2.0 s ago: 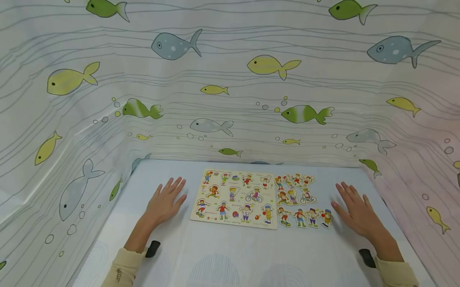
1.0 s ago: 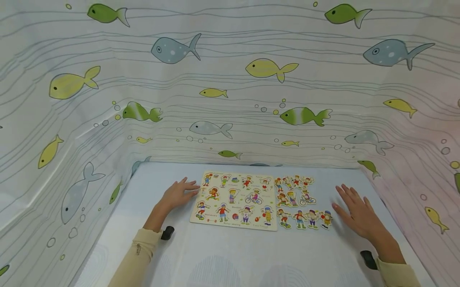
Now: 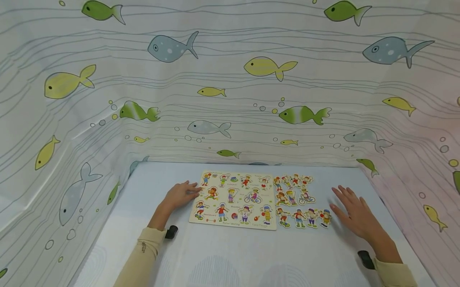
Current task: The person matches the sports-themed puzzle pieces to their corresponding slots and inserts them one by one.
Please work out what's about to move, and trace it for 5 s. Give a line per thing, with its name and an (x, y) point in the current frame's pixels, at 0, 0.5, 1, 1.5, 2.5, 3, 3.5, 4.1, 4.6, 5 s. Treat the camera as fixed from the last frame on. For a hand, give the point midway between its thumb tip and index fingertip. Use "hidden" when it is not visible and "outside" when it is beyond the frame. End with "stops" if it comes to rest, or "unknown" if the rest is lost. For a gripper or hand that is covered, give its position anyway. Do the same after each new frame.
right hand: (330, 198) (325, 194) (317, 189) (305, 184) (283, 183) (278, 185) (275, 185) (273, 184) (273, 182) (268, 180)

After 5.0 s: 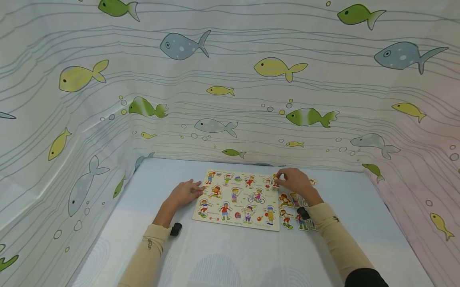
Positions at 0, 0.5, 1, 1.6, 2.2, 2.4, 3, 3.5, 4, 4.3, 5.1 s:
basketball player puzzle piece: (275, 180) (265, 177) (255, 175) (246, 174) (235, 171) (230, 171) (217, 172) (213, 173) (211, 174) (210, 176) (210, 177)
right hand: (272, 181) (260, 179) (250, 177) (241, 174) (230, 172) (224, 172) (213, 172) (209, 172) (207, 174) (206, 176) (206, 178)

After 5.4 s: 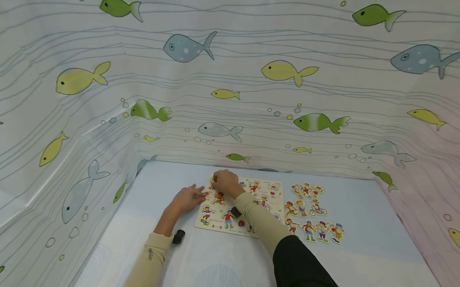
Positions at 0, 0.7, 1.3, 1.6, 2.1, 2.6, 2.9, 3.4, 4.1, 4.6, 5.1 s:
right hand: (209, 183) (213, 181) (215, 182) (218, 183) (226, 186) (237, 186) (243, 185) (252, 186) (267, 186) (277, 185) (284, 186)

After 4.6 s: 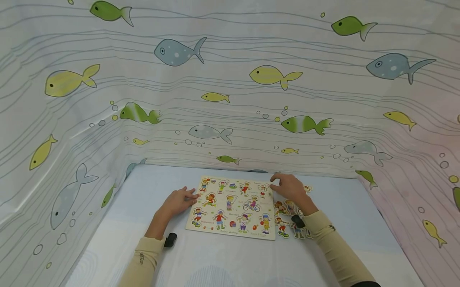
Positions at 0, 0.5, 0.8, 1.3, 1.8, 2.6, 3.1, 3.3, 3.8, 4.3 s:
green-clad child puzzle piece: (286, 189) (286, 189) (286, 189) (286, 189) (285, 189) (284, 189) (281, 188) (279, 188) (272, 186) (263, 184)
right hand: (267, 185) (273, 186) (277, 187) (281, 191) (283, 193) (282, 192) (278, 190) (276, 190) (269, 189) (259, 187)

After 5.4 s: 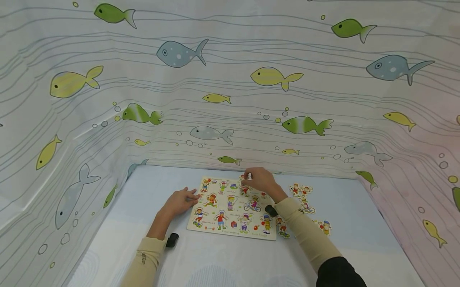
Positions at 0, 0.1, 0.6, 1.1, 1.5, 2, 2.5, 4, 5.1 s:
green-clad child puzzle piece: (244, 179) (241, 179) (234, 179) (230, 180) (225, 183) (223, 186) stops
right hand: (239, 183) (237, 183) (231, 183) (225, 183) (222, 186) (219, 188) (219, 189) (228, 183) (240, 184)

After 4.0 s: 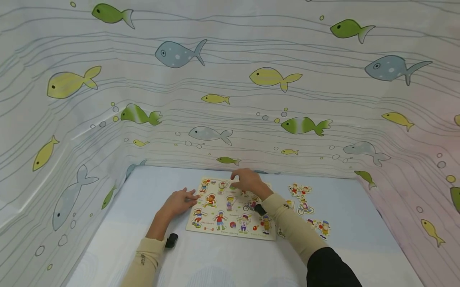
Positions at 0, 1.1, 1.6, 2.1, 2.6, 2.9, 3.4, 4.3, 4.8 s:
right hand: (227, 183) (239, 185) (249, 185) (265, 184) (277, 183) (282, 185) (288, 186) (292, 188) (293, 189)

